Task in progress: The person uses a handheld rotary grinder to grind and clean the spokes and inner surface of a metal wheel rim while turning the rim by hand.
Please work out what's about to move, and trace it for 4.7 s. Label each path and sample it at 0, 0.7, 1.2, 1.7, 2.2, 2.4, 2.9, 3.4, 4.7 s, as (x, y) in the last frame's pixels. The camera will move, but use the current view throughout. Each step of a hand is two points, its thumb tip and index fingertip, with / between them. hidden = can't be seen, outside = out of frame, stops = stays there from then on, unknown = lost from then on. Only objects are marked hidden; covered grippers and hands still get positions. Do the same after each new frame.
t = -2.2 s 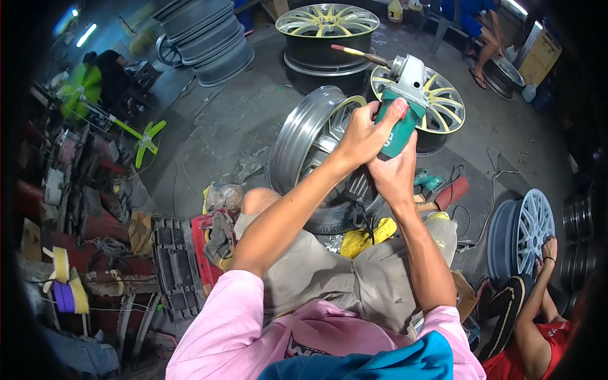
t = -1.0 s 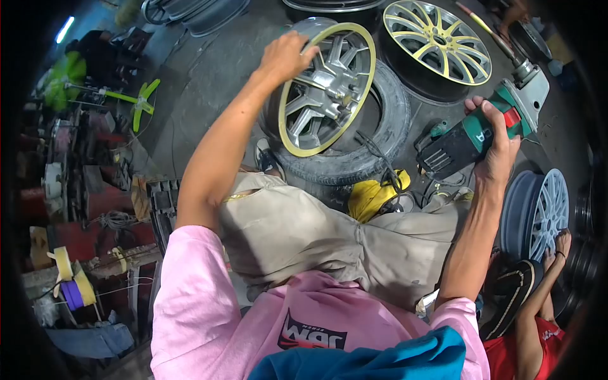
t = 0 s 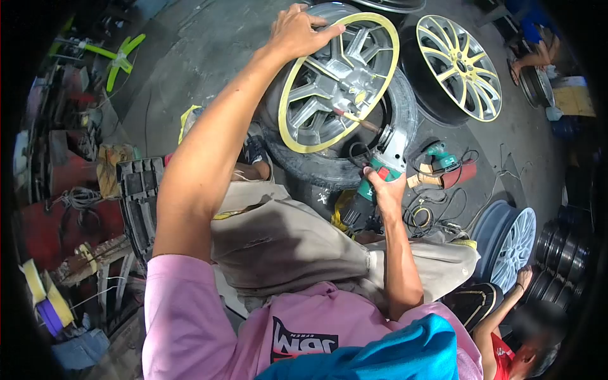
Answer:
green angle grinder: (382, 169) (379, 171) (425, 182) (431, 187) (372, 177) (369, 173) (359, 163) stops
silver wheel rim with yellow edge: (334, 82) (349, 93) (369, 107) (356, 102) (345, 99) (342, 100) (335, 99) stops
left hand: (340, 31)/(325, 22) (361, 61)/(347, 31) (357, 81)/(337, 32) (364, 39)/(340, 3) (366, 38)/(316, 12) (364, 43)/(324, 21) (358, 33)/(307, 14) stops
right hand: (365, 167)/(385, 154) (366, 167)/(379, 158) (414, 172)/(420, 166) (424, 178)/(431, 173) (355, 176)/(379, 165) (350, 171)/(377, 161) (342, 165)/(369, 154) stops

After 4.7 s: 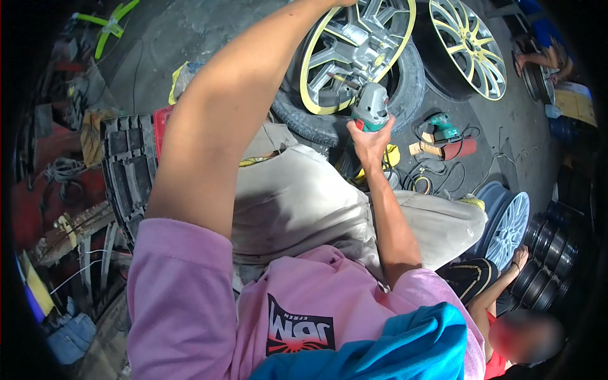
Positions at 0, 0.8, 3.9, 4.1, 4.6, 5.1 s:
green angle grinder: (369, 119) (374, 122) hidden (390, 136) (428, 154) (383, 133)

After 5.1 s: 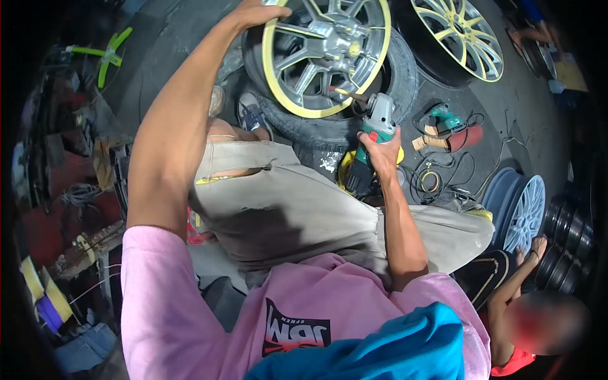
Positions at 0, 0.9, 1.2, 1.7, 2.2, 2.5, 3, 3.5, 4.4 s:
green angle grinder: (376, 131) (361, 110) (353, 127) (352, 124) (354, 125) (362, 113) (365, 116) (363, 119) (352, 126)
left hand: (287, 13)/(278, 3) (306, 20)/outside stops
right hand: (359, 131)/(384, 121) (339, 113)/(372, 102) (335, 131)/(364, 113) (335, 129)/(364, 113) (337, 129)/(364, 114) (342, 117)/(371, 106) (344, 118)/(379, 108) (344, 119)/(375, 110) (335, 132)/(363, 116)

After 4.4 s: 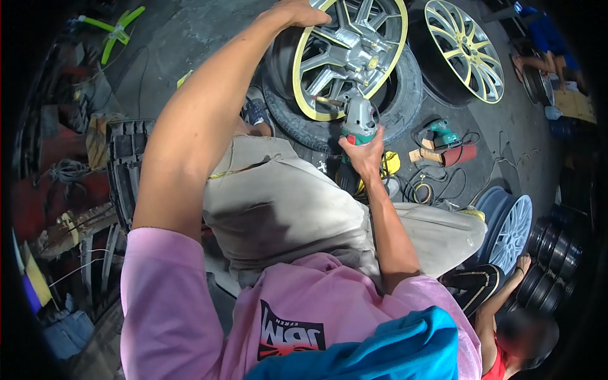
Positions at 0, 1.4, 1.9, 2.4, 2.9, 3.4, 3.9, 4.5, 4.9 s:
green angle grinder: (359, 131) (360, 126) (363, 120) (373, 127) (372, 116) (368, 116) (374, 101) (362, 116) (365, 119)
left hand: (325, 20)/outside (330, 21)/outside (334, 26)/outside (336, 27)/outside (342, 33)/outside stops
right hand: (342, 135)/(370, 122) (343, 129)/(368, 118) (345, 122)/(371, 114) (354, 126)/(380, 119) (353, 114)/(381, 110) (350, 114)/(377, 110) (353, 98)/(381, 97) (344, 115)/(368, 107) (349, 118)/(374, 111)

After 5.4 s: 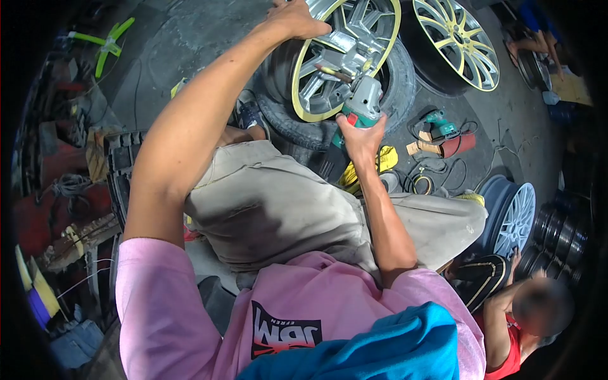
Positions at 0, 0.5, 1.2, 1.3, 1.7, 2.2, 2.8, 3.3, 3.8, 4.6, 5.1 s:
green angle grinder: (359, 113) (356, 115) (353, 129) (354, 129) (349, 117) (372, 120) (361, 117) (360, 109) (360, 112) (356, 114) (350, 117)
right hand: (341, 113)/(370, 107) (338, 115)/(365, 107) (336, 132)/(360, 118) (337, 132)/(360, 118) (332, 118)/(359, 108) (352, 116)/(384, 115) (345, 114)/(375, 113) (342, 107)/(376, 104) (341, 113)/(371, 105) (336, 115)/(364, 107) (334, 119)/(360, 108)

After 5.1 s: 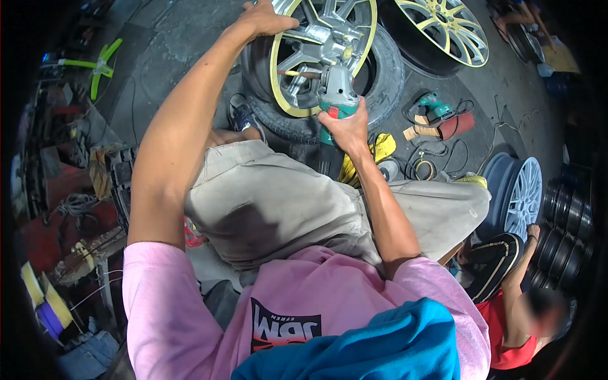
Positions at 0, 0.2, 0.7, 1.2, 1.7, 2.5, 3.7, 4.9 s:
green angle grinder: (336, 106) (339, 108) (355, 115) (374, 104) (378, 97) (381, 95) (370, 88) (375, 104)
right hand: (320, 110)/(346, 96) (321, 114)/(346, 99) (337, 118)/(361, 105) (355, 105)/(384, 98) (361, 97)/(386, 95) (364, 94)/(393, 91) (356, 85)/(367, 80) (362, 97)/(367, 92)

